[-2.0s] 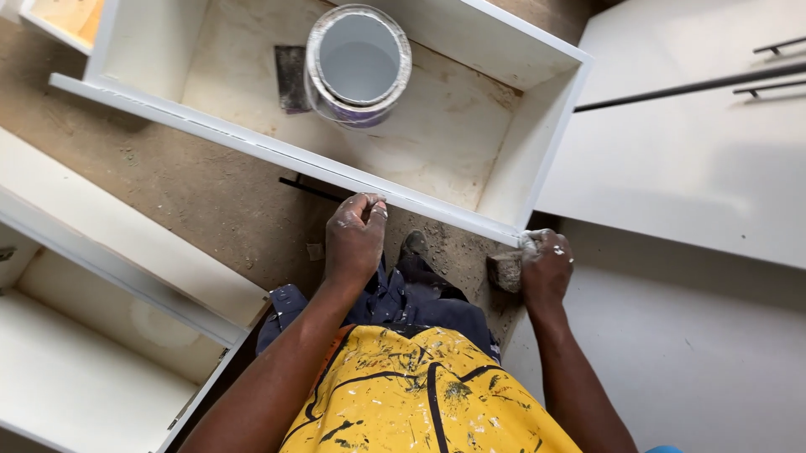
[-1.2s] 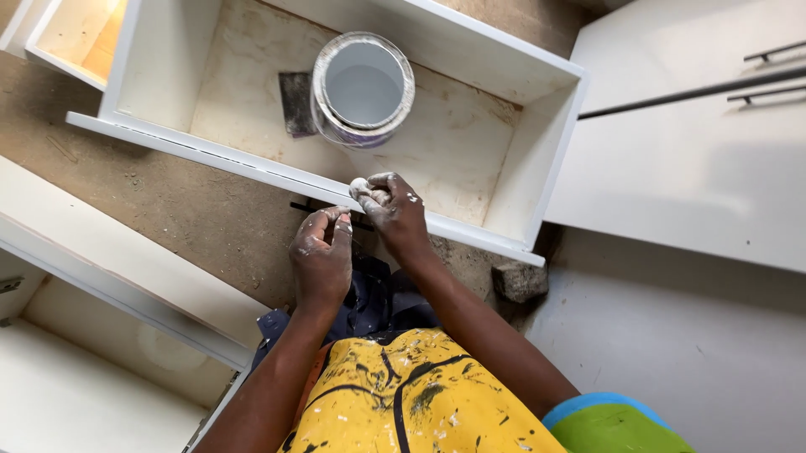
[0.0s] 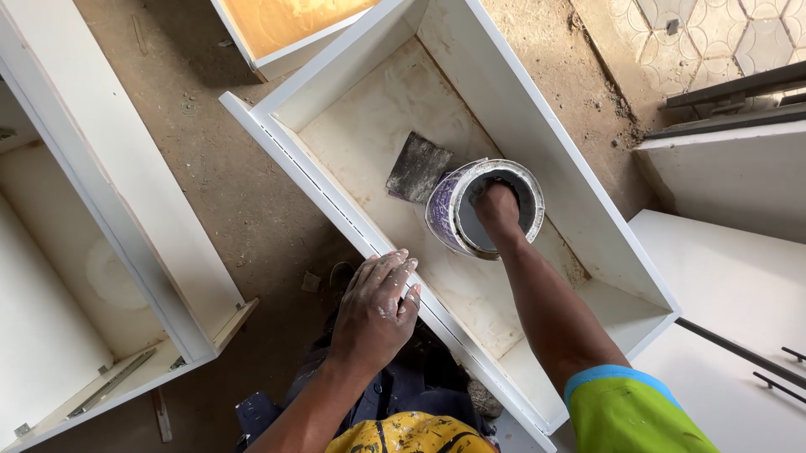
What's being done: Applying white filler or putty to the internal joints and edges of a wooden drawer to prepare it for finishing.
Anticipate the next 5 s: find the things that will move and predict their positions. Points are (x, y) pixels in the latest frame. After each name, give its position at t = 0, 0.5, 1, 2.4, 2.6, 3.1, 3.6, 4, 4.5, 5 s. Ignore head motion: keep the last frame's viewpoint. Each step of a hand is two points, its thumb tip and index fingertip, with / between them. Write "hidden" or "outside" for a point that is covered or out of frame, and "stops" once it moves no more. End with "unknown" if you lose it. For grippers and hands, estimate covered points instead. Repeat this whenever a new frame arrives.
white putty-soaked rag: (480, 189) (494, 216) (479, 228) (567, 410) (562, 409) (545, 413) (509, 371) (535, 429) (495, 371) (390, 250)
left hand: (412, 290)/(410, 263) (411, 289)/(412, 268) (399, 307)/(399, 291) (494, 427)/(490, 406) outside/(507, 439) outside outside outside outside (406, 423)/(405, 404)
right hand: (482, 196)/(484, 193) (495, 211)/(494, 209) (480, 218)/(479, 222) (568, 412)/(566, 386) (562, 407)/(557, 391) (551, 419)/(548, 404) (503, 374)/(507, 373) (537, 433)/(538, 430) (488, 371)/(493, 372) (387, 254)/(393, 256)

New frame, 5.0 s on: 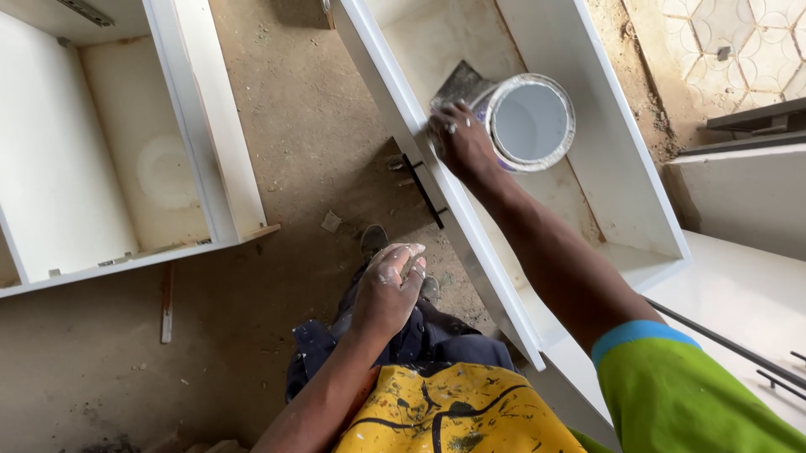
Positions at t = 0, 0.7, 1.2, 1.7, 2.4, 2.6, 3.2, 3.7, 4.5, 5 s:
white putty-soaked rag: (435, 130) (471, 200) (532, 341) (618, 306) (525, 309) (511, 300) (549, 371) (520, 322) (452, 179) (388, 104)
left hand: (421, 263)/(422, 252) (430, 248)/(435, 242) (495, 338)/(502, 327) (510, 383)/(512, 368) (513, 388)/(514, 374) (503, 387)/(505, 374) (502, 376)/(504, 362) (476, 319)/(479, 307) (369, 200)/(377, 197) (351, 152)/(357, 150)
right hand: (430, 133)/(436, 136) (475, 217)/(472, 218) (529, 349)/(525, 341) (610, 308)/(610, 303) (525, 311)/(520, 309) (511, 309)/(508, 311) (544, 383)/(549, 369) (512, 321)/(517, 316) (443, 177)/(447, 175) (383, 102)/(386, 104)

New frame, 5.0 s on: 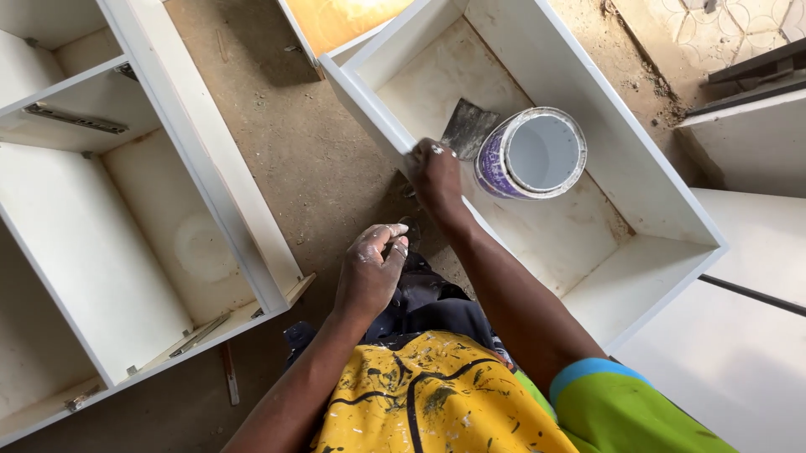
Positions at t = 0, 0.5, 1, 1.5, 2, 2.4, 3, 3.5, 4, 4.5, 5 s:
white putty-soaked rag: (412, 161) (548, 158) (537, 159) (547, 168) (541, 178) (542, 169) (553, 183) (557, 286) (521, 286) (512, 222) (499, 222)
left hand: (402, 241)/(405, 234) (477, 201)/(476, 190) (476, 207)/(473, 198) (473, 205)/(471, 196) (479, 199)/(478, 190) (473, 192)/(474, 187) (462, 150)/(467, 147) (467, 149)/(470, 149) (490, 207)/(493, 204) (476, 183)/(481, 183) (475, 157)/(479, 157)
right hand: (407, 161)/(409, 161) (540, 160)/(541, 153) (540, 163)/(542, 161) (557, 163)/(551, 175) (545, 175)/(542, 176) (538, 166)/(537, 170) (561, 163)/(554, 176) (578, 276)/(568, 265) (533, 284)/(536, 280) (512, 214)/(515, 219) (506, 209)/(515, 214)

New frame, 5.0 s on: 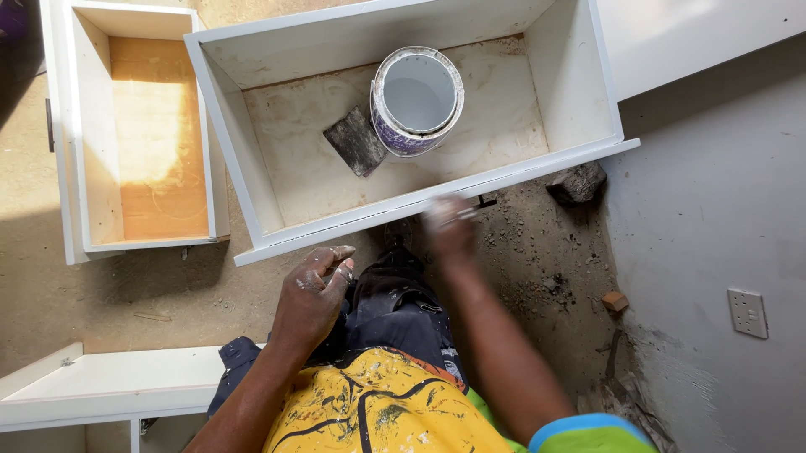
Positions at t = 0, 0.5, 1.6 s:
white putty-soaked rag: (435, 218) (555, 178) (544, 187)
left hand: (349, 263)/(353, 251) (346, 267)/(351, 253) (427, 238)/(426, 226)
right hand: (427, 205)/(437, 200) (548, 171)/(552, 171) (549, 179)/(552, 174)

